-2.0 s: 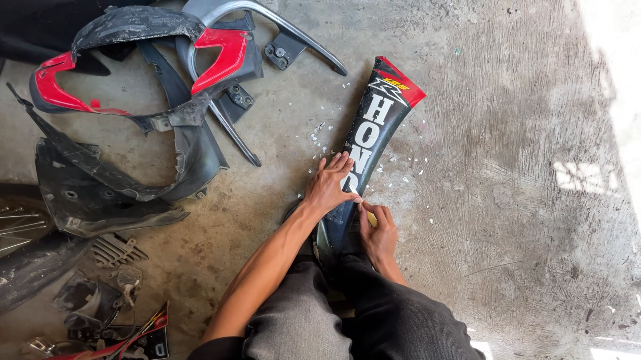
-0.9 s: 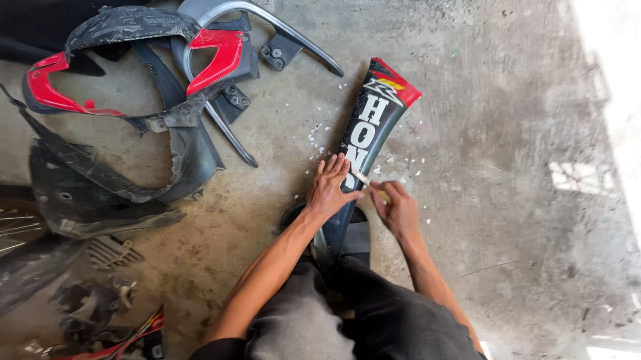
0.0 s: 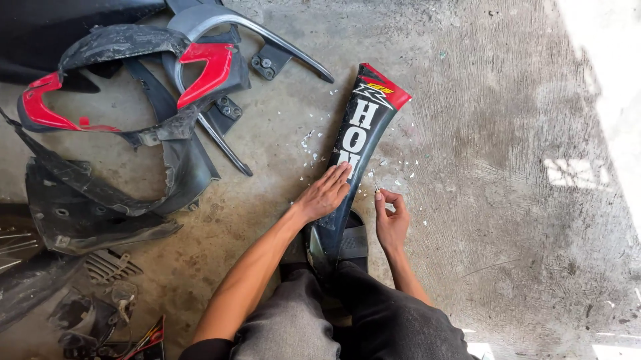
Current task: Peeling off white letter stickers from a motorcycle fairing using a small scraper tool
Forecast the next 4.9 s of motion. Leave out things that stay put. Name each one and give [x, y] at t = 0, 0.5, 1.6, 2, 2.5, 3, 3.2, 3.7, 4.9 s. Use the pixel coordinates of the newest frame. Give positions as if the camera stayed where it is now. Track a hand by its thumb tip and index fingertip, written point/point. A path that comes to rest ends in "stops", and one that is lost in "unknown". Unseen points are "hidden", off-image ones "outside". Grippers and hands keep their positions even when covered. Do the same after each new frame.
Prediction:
small yellow scraper knife: [384, 201] [373, 208] [365, 204] [365, 203] [365, 206] [361, 214] [359, 214] [363, 217] [367, 202]
left hand: [349, 186]/[343, 183] [349, 185]/[342, 179] [354, 198]/[346, 165] [354, 196]/[345, 166] [354, 197]/[346, 166] [353, 199]/[346, 166] [353, 200]/[346, 166] [360, 203]/[346, 165] [356, 197]/[346, 167]
right hand: [380, 194]/[381, 192] [369, 200]/[371, 196] [360, 205]/[361, 202] [360, 203]/[359, 199] [358, 205]/[358, 202] [352, 209]/[355, 206] [352, 210]/[355, 208] [356, 212]/[358, 211] [360, 203]/[361, 202]

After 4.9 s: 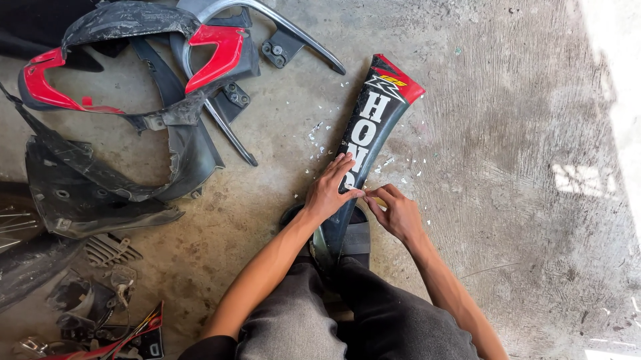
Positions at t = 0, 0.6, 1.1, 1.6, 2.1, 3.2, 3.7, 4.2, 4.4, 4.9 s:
small yellow scraper knife: [375, 199] [374, 203] [374, 201] [389, 198] [385, 195] [372, 203] stops
left hand: [363, 193]/[354, 162] [364, 195]/[354, 163] [365, 194]/[354, 162] [357, 182]/[353, 162] [357, 206]/[327, 165] [359, 198]/[352, 160] [358, 198]/[350, 162] [360, 204]/[352, 162] [358, 202]/[352, 162] [358, 199]/[353, 161]
right hand: [367, 200]/[368, 199] [365, 200]/[367, 200] [365, 198]/[367, 198] [385, 195]/[388, 198] [385, 190]/[386, 187] [366, 204]/[365, 202] stops

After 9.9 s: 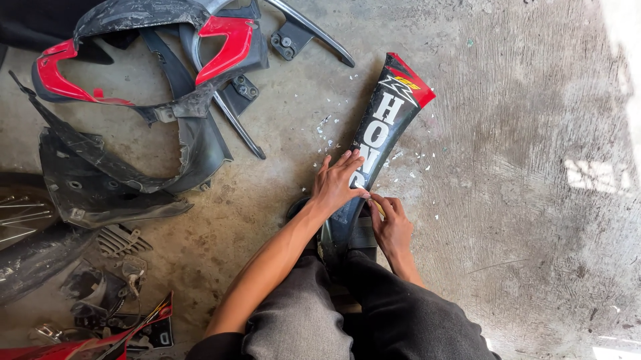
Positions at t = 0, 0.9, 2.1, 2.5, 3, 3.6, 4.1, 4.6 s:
small yellow scraper knife: [378, 206] [384, 200] [381, 197] [382, 196] [382, 192] stops

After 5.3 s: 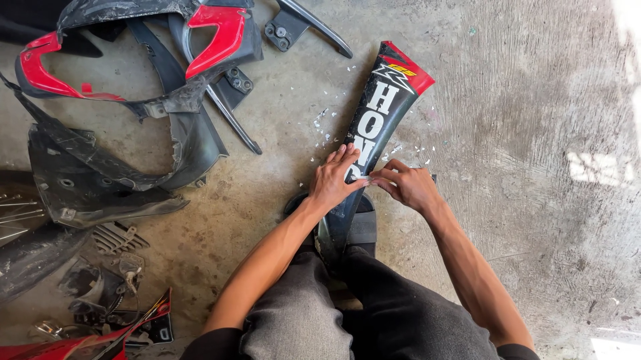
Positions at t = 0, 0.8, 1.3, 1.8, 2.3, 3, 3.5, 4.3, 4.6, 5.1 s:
small yellow scraper knife: [383, 180] [383, 185] [395, 186] [377, 187] [378, 187] [376, 187] [378, 188] [385, 187] [390, 186] [394, 191]
left hand: [366, 183]/[358, 151] [366, 183]/[359, 151] [363, 176]/[356, 172] [355, 158]/[362, 152] [356, 174]/[353, 175] [355, 169]/[350, 170] [335, 148]/[322, 163] [357, 172]/[353, 173] [366, 176]/[373, 164] [344, 158]/[334, 128]
right hand: [376, 181]/[376, 178] [371, 187]/[373, 183] [403, 186]/[392, 185] [351, 195]/[374, 180] [352, 196]/[374, 181] [351, 195]/[371, 180] [353, 197]/[373, 181] [368, 192]/[382, 180] [377, 190]/[386, 180] [398, 190]/[395, 181]

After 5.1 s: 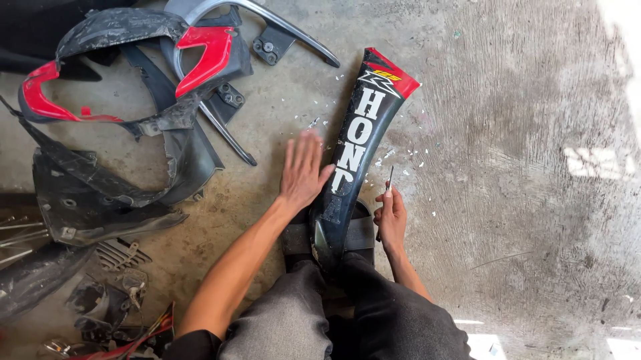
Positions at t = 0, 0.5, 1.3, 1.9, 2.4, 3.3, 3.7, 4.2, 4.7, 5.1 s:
small yellow scraper knife: [387, 194] [369, 191] [374, 190] [368, 197] [366, 199] [366, 195] stops
left hand: [333, 165]/[321, 136] [350, 190]/[333, 147] [360, 187]/[344, 146] [357, 188]/[344, 147] [358, 188]/[344, 147] [358, 184]/[342, 147] [359, 183]/[343, 148] [361, 184]/[343, 148] [359, 186]/[328, 149] [360, 185]/[330, 149]
right hand: [390, 193]/[387, 184] [363, 195]/[365, 187] [367, 192]/[368, 193] [360, 195]/[359, 193] [359, 197]/[359, 193] [359, 194]/[359, 192] [366, 187]/[364, 186] [361, 193]/[360, 191] [366, 189]/[367, 189] [362, 191]/[361, 190]

